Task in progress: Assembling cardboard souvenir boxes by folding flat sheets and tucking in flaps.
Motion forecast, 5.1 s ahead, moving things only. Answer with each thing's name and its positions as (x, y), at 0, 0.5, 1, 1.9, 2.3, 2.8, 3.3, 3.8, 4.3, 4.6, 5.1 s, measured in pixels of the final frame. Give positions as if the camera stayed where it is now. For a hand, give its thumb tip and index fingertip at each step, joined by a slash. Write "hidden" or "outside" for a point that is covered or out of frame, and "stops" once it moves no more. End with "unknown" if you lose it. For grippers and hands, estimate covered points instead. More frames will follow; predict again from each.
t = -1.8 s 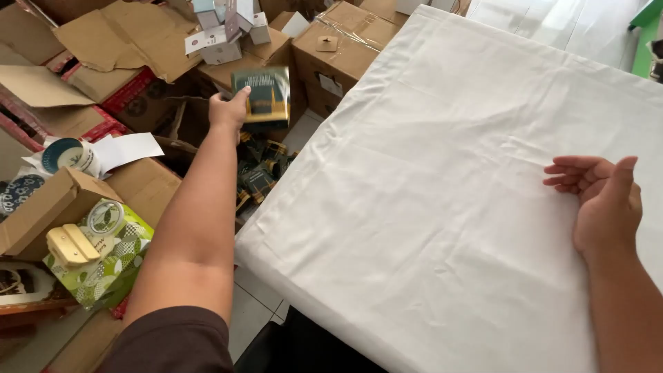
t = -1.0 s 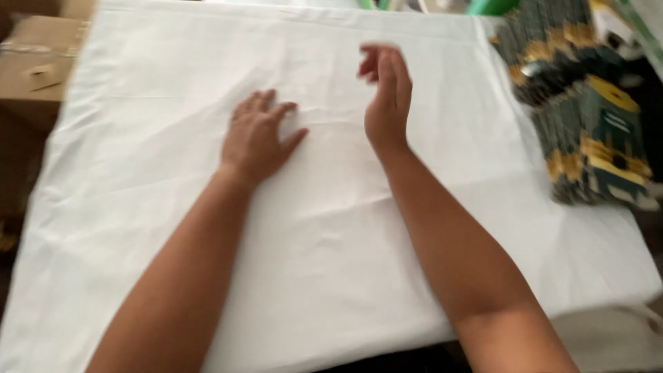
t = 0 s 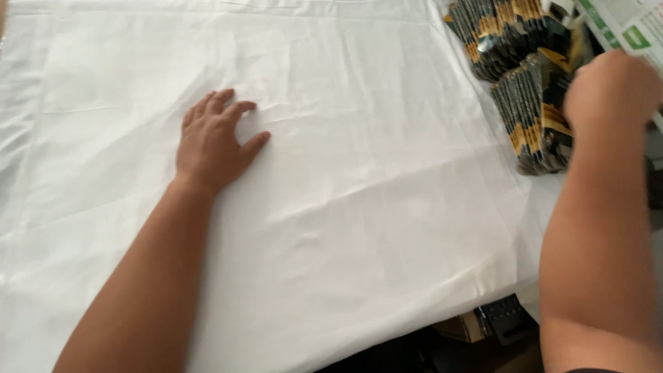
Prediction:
green and gold souvenir box: (582, 60) (268, 75) (220, 121) (221, 83) (227, 86) (243, 104) (240, 119) (236, 105) (237, 115) (234, 117) (241, 114)
left hand: (265, 135)/(253, 106) (179, 92)/(227, 101) (198, 96)/(218, 104) (199, 88)/(211, 86) (201, 89)/(211, 90) (252, 149)/(206, 65) (278, 172)/(218, 56) (268, 136)/(213, 75) (223, 119)/(230, 93) (222, 111)/(231, 93) (210, 108)/(221, 91)
right hand: (589, 76)/(606, 92) (318, 42)/(309, 42) (301, 81)/(285, 73) (262, 100)/(261, 95) (276, 86)/(270, 82) (273, 125)/(268, 69) (266, 155)/(242, 65) (276, 107)/(275, 68) (270, 104)/(270, 66) (264, 108)/(241, 81) (297, 95)/(299, 74)

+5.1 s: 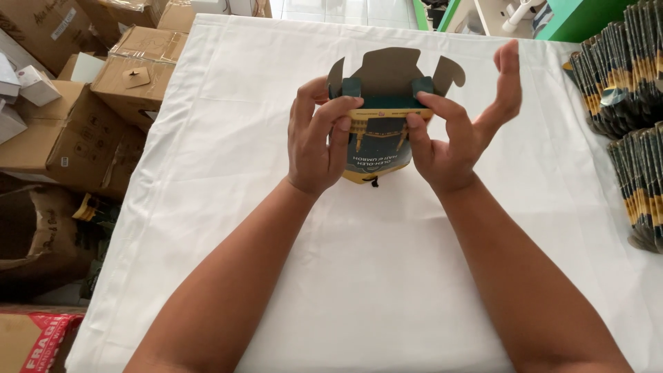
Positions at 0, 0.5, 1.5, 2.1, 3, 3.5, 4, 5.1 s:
green and gold souvenir box: (381, 122) (374, 126) (383, 127) (383, 124) (364, 108) (383, 101) (372, 115) (370, 110)
left hand: (341, 114)/(355, 101) (338, 106)/(354, 90) (367, 158)/(375, 121) (366, 151)/(372, 127) (329, 112)/(329, 82) (381, 142)/(358, 129) (393, 153)/(359, 99) (374, 145)/(363, 128)
right hand: (418, 116)/(421, 98) (407, 132)/(437, 98) (400, 146)/(385, 108) (388, 147)/(380, 129) (401, 106)/(407, 90) (380, 146)/(373, 123) (379, 147)/(388, 131) (387, 138)/(382, 123)

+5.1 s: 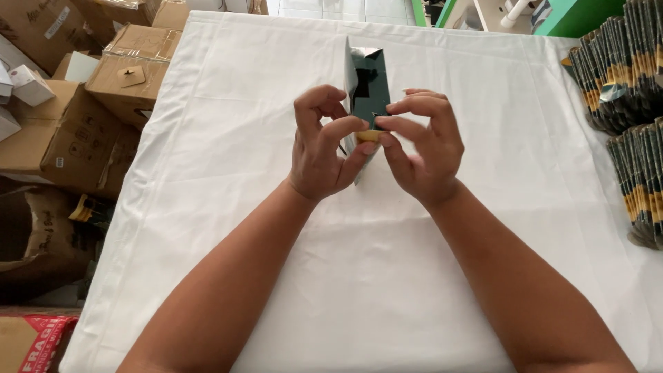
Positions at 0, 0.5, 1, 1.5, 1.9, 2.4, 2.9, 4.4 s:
green and gold souvenir box: (366, 108) (374, 100) (389, 105) (387, 100) (386, 101) (383, 99) (367, 106) (365, 109)
left hand: (371, 144)/(359, 127) (374, 134)/(345, 103) (352, 125)/(354, 108) (355, 122)/(360, 102) (356, 122)/(363, 103) (356, 120)/(362, 100) (338, 113)/(349, 97) (372, 116)/(367, 116)
right hand: (383, 137)/(378, 121) (392, 134)/(371, 114) (374, 120)/(384, 112) (389, 100)/(388, 105) (388, 112)/(394, 115) (384, 107)/(390, 120) (410, 94)/(395, 92) (384, 119)/(384, 111)

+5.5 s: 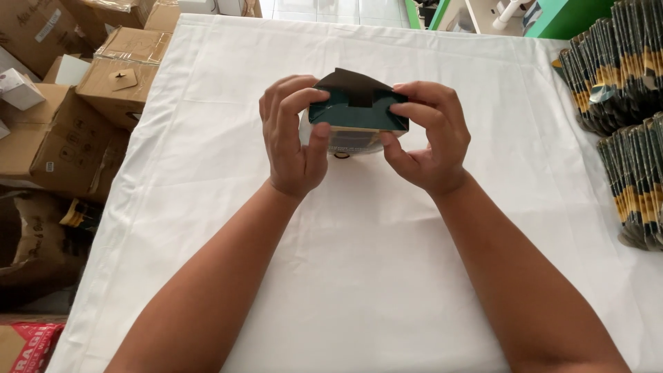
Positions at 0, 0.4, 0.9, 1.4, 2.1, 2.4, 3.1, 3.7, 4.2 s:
green and gold souvenir box: (354, 116) (355, 119) (345, 110) (371, 141) (356, 111) (369, 117) (369, 114) (366, 118) (351, 104)
left hand: (320, 122)/(323, 96) (323, 115)/(314, 82) (362, 156)/(345, 99) (373, 199)/(377, 136) (364, 158)/(347, 113) (375, 162)/(357, 123) (372, 154)/(350, 119) (379, 162)/(356, 122) (387, 152)/(338, 102)
right hand: (387, 126)/(398, 108) (378, 127)/(386, 96) (373, 130)/(381, 55) (402, 98)/(400, 98) (364, 124)/(363, 82) (356, 125)/(385, 96) (372, 108)/(389, 87) (382, 103)/(375, 96) (335, 153)/(381, 63)

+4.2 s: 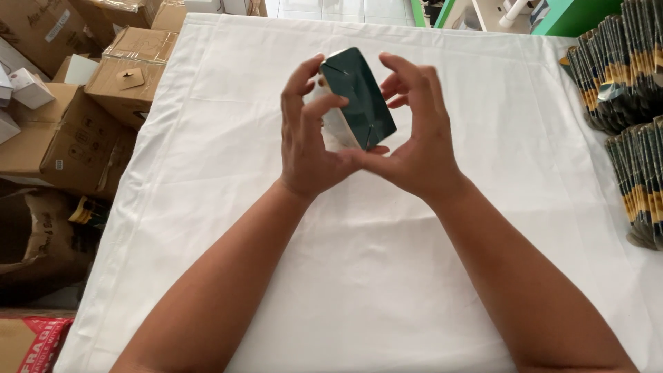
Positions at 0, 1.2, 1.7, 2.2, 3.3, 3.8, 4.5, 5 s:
green and gold souvenir box: (354, 102) (362, 113) (349, 94) (374, 66) (375, 115) (371, 115) (359, 118) (356, 118)
left hand: (390, 150)/(341, 100) (347, 127)/(336, 107) (356, 106)/(321, 83) (351, 113)/(329, 92) (380, 153)/(348, 90) (379, 151)/(343, 89) (339, 108)/(344, 85) (336, 106)/(339, 94)
right hand: (338, 151)/(384, 60) (376, 123)/(382, 105) (381, 116)/(397, 74) (385, 92)/(403, 95) (510, 47)/(456, 58) (412, 103)/(386, 84) (395, 95)/(388, 75) (384, 113)/(385, 86)

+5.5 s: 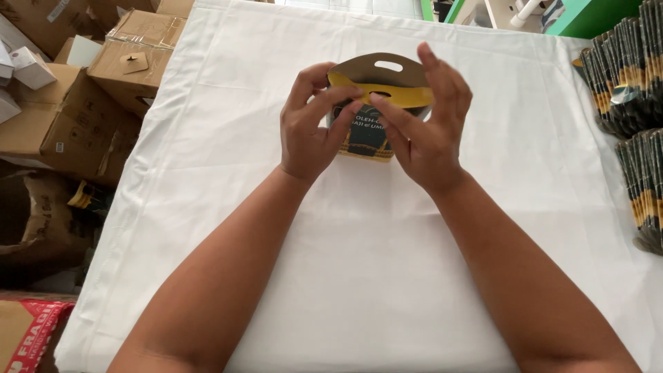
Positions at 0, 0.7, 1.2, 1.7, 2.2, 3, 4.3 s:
left hand: (356, 98)/(358, 91) (385, 140)/(358, 87) (360, 97)/(357, 88) (359, 95)/(359, 96) (353, 112)/(360, 90) (367, 96)/(363, 103) (358, 123)/(352, 99)
right hand: (387, 109)/(372, 94) (378, 127)/(427, 65) (391, 108)/(398, 75) (380, 110)/(387, 85) (425, 90)/(400, 76) (389, 98)/(412, 95) (423, 85)/(440, 102)

